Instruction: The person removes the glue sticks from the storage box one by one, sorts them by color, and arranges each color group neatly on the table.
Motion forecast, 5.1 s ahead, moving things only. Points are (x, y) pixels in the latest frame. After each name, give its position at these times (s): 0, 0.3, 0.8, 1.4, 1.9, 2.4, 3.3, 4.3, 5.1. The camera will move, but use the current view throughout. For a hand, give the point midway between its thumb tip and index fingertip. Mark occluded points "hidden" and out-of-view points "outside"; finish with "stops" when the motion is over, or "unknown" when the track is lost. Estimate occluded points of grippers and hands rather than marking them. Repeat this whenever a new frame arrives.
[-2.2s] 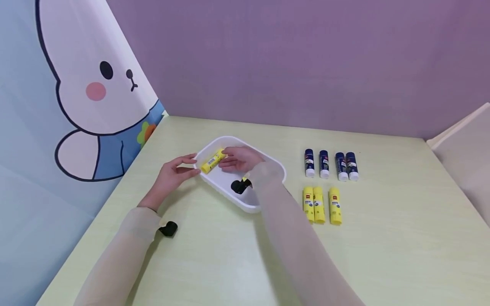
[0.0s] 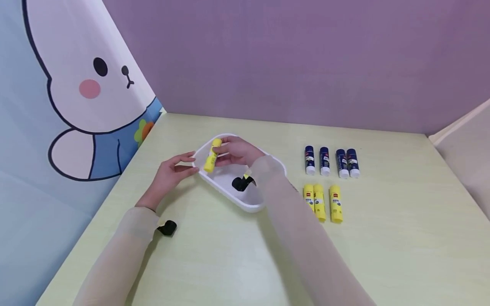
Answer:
yellow glue stick: (213, 156) (219, 153) (223, 153) (238, 159) (252, 159) (263, 164) (297, 174) (327, 187) (352, 196)
right hand: (212, 148) (218, 143) (223, 143) (238, 148) (252, 148) (263, 153) (296, 162) (326, 176) (351, 186)

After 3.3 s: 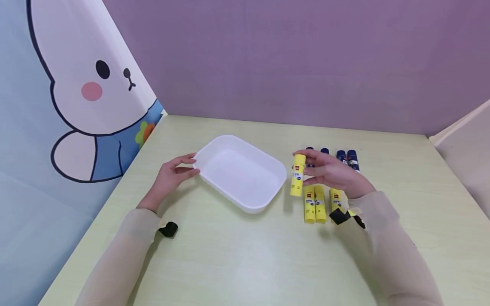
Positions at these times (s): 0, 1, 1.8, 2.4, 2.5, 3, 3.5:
yellow glue stick: (298, 175) (327, 188) (353, 197) (354, 206) stops
right hand: (297, 163) (327, 177) (352, 186) (353, 194) (352, 194) (349, 194) (347, 195)

